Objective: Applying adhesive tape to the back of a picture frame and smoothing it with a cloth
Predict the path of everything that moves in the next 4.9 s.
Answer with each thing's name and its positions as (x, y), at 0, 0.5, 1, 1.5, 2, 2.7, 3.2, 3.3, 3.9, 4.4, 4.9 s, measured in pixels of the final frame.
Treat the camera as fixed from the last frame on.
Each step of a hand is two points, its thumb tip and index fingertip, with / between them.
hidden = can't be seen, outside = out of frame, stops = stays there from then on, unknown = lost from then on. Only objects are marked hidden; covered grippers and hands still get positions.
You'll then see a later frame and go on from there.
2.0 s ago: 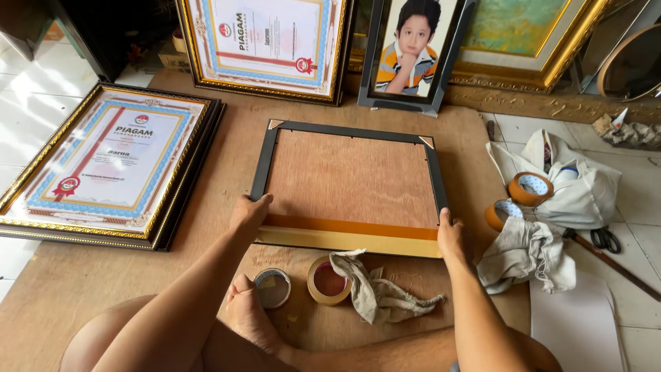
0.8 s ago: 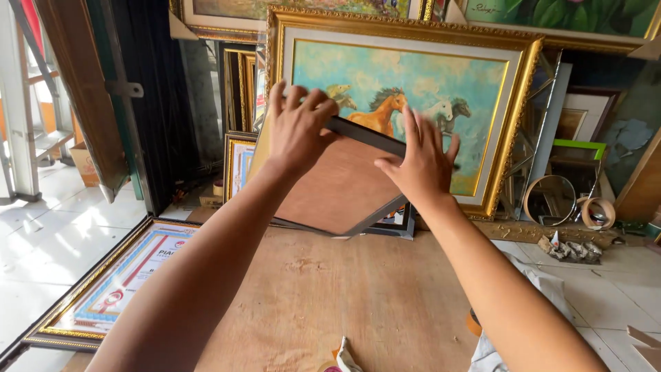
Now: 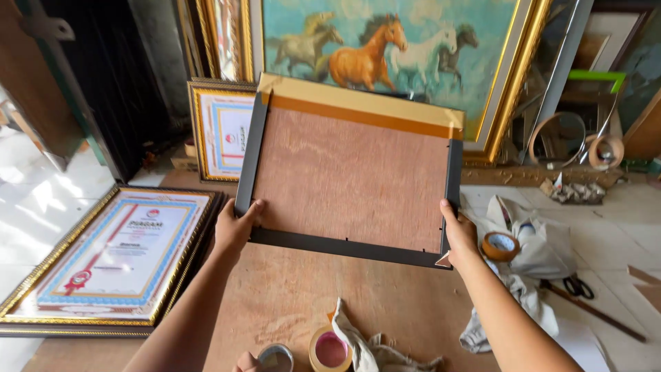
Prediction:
black picture frame with plywood back: (351, 174) (348, 236) (346, 247) stops
thin brown tape roll: (275, 360) (275, 360) (275, 360) (275, 360) (275, 360) (313, 301) (330, 299) (330, 298) (334, 297) (329, 297) (324, 287)
small grey-beige cloth: (370, 349) (370, 349) (370, 349) (370, 349) (367, 364) (373, 369) stops
left hand: (262, 201)/(252, 207) (277, 254)/(262, 261) (280, 268)/(262, 271) (299, 287)/(276, 269) (302, 367)/(294, 336) (320, 321)/(307, 286) (339, 320)/(329, 280) (338, 318)/(331, 280) (339, 314)/(331, 293) (331, 310)/(329, 291) (313, 295)/(324, 276)
right hand: (443, 197)/(444, 211) (416, 240)/(424, 249) (412, 248)/(426, 249) (406, 275)/(425, 264) (344, 339)/(333, 316) (357, 345)/(340, 339) (337, 319)/(338, 280) (337, 312)/(337, 287) (347, 293)/(348, 294) (354, 288)/(352, 292) (355, 279)/(357, 281)

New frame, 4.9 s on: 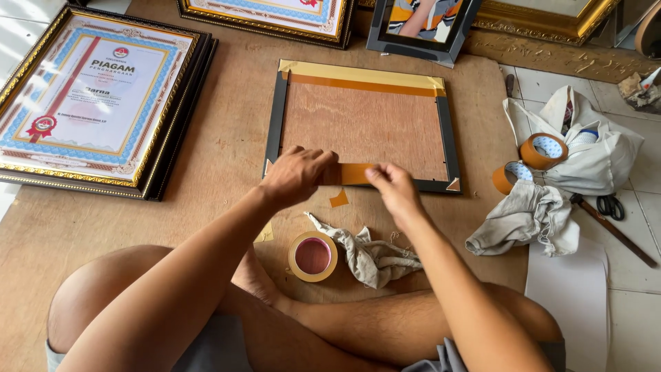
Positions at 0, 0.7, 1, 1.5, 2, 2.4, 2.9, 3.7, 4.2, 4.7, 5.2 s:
thin brown tape roll: (328, 174) (293, 152) (303, 149) (305, 149) (303, 151) (302, 153) (302, 153) (308, 163) (313, 164) hidden hidden
small grey-beige cloth: (372, 258) (372, 258) (372, 258) (372, 258) (372, 258) (372, 258) (372, 258) (372, 258) (372, 258) (372, 258) (377, 237)
left hand: (314, 181)/(329, 161) (303, 164)/(294, 140) (306, 159)/(305, 134) (310, 158)/(312, 137) (310, 162)/(310, 142) (308, 164)/(308, 144) (310, 161)/(309, 142) (312, 165)/(307, 153) stops
right hand: (366, 169)/(368, 172) (467, 165)/(471, 165) (459, 167)/(464, 167) (455, 170)/(459, 173) (456, 171)/(460, 171) (458, 173)/(471, 167) (451, 178)/(461, 168) (452, 174)/(462, 165) (453, 171)/(462, 165) (388, 240)/(388, 226) (400, 213)/(400, 217)

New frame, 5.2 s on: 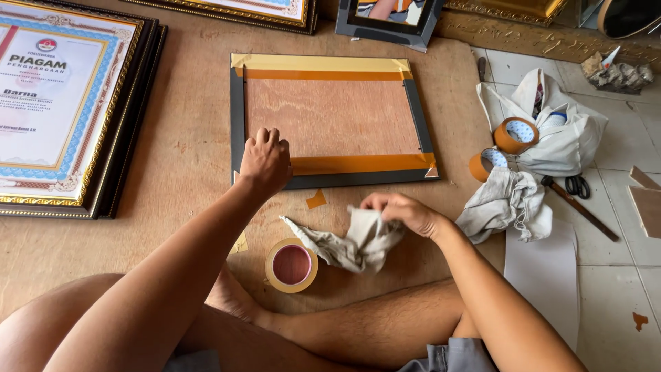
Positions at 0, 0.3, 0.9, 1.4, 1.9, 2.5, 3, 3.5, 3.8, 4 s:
small grey-beige cloth: (359, 241) (384, 228) (390, 229) (395, 227) (398, 226) (393, 228) (400, 226) (409, 220) (402, 224) (396, 226)
right hand: (382, 216)/(382, 220) (395, 171)/(394, 183) (383, 180)/(382, 170) (408, 185)/(404, 168) (419, 181)/(421, 158) (392, 186)/(384, 159) (419, 178)/(416, 154) (441, 168)/(443, 166) (423, 180)/(426, 159) (413, 185)/(410, 163)

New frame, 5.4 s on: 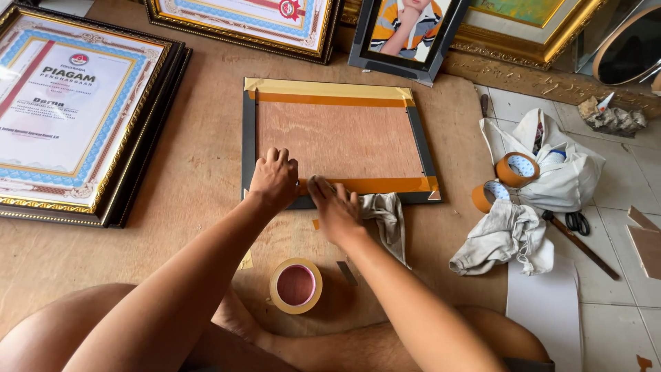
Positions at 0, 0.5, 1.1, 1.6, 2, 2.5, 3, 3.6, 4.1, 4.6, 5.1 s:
thin brown tape roll: (296, 185) hidden hidden (297, 186) (269, 182) (191, 191) (197, 191) (203, 192) (208, 187) (212, 183) (237, 181)
small grey-beige cloth: (384, 215) (419, 223) (442, 223) (390, 208) (387, 206) (388, 208) (384, 207) (374, 201) (341, 199) stops
left hand: (298, 187)/(288, 174) (296, 187)/(287, 175) (297, 188)/(288, 175) (299, 189)/(290, 175) (263, 179)/(285, 147) (230, 182)/(212, 168) (218, 185)/(229, 161) (217, 183)/(241, 163) (224, 174)/(242, 163) (229, 159)/(246, 158) (254, 153)/(255, 146)
right hand: (333, 214)/(309, 184) (376, 204)/(362, 194) (424, 214)/(415, 191) (332, 215)/(318, 184) (332, 214)/(319, 184) (333, 222)/(322, 185) (332, 220)/(319, 184) (321, 220)/(305, 189) (284, 211)/(258, 191) stops

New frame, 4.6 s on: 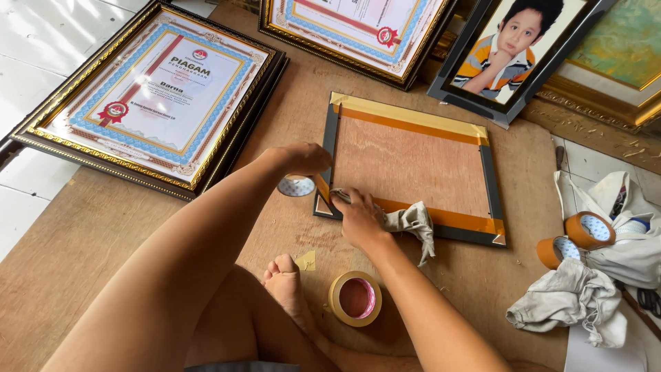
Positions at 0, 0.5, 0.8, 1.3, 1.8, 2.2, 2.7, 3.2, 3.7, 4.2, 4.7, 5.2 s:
thin brown tape roll: (296, 184) (316, 186) (308, 186) (292, 190) (298, 194) (297, 194) (297, 196) (299, 196) (299, 197) (300, 195) (302, 193) (294, 190)
small grey-beige cloth: (410, 222) (411, 222) (409, 223) (411, 224) (408, 228) (400, 225) (394, 229) (433, 242) (503, 265) (400, 225) (396, 223) (473, 270)
left hand: (318, 166)/(329, 167) (338, 164)/(338, 157) (337, 169)/(335, 161) (316, 182)/(321, 177) (311, 179)/(326, 180) (314, 182)/(324, 185) (315, 183)/(320, 187) (313, 181)/(316, 184) (315, 181)/(319, 186) (313, 185)/(317, 185) (312, 183)/(310, 185) (328, 187)/(327, 176)
right hand: (352, 222)/(332, 198) (354, 221)/(333, 202) (348, 219)/(332, 198) (353, 219)/(333, 204) (344, 232)/(327, 203) (335, 213)/(319, 199) (328, 214)/(317, 197) (385, 237)/(375, 207) (468, 249)/(475, 220) (339, 229)/(329, 194) (331, 216)/(315, 192) (426, 270)/(423, 240)

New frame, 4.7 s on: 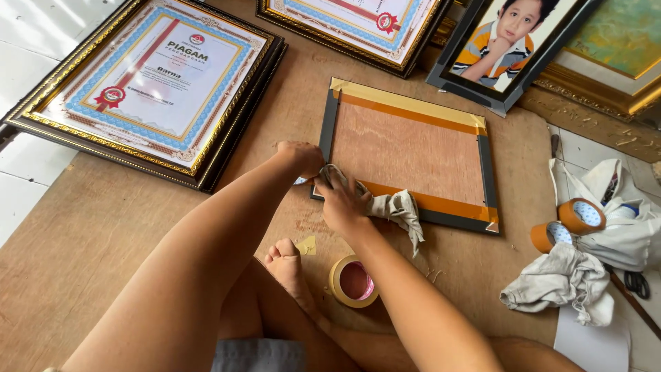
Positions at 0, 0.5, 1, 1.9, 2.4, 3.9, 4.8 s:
thin brown tape roll: (302, 179) (294, 175) (294, 175) (292, 176) (291, 173) hidden (375, 225)
small grey-beige cloth: (395, 209) (470, 255) (455, 260) stops
small metal cutter blade: (400, 282) (400, 282) (400, 279) (335, 177) (315, 171) (366, 215) (411, 266)
left hand: (311, 169)/(310, 171) (328, 173)/(326, 163) (366, 270)/(396, 279) (313, 177)/(313, 158) (313, 161)/(317, 158) (353, 172)/(365, 156) (376, 244)/(375, 238)
right hand: (330, 202)/(314, 179) (424, 254)/(421, 225) (399, 287)/(403, 275) (329, 185)/(331, 190) (316, 178)/(320, 179) (365, 217)/(367, 217) (411, 269)/(409, 269)

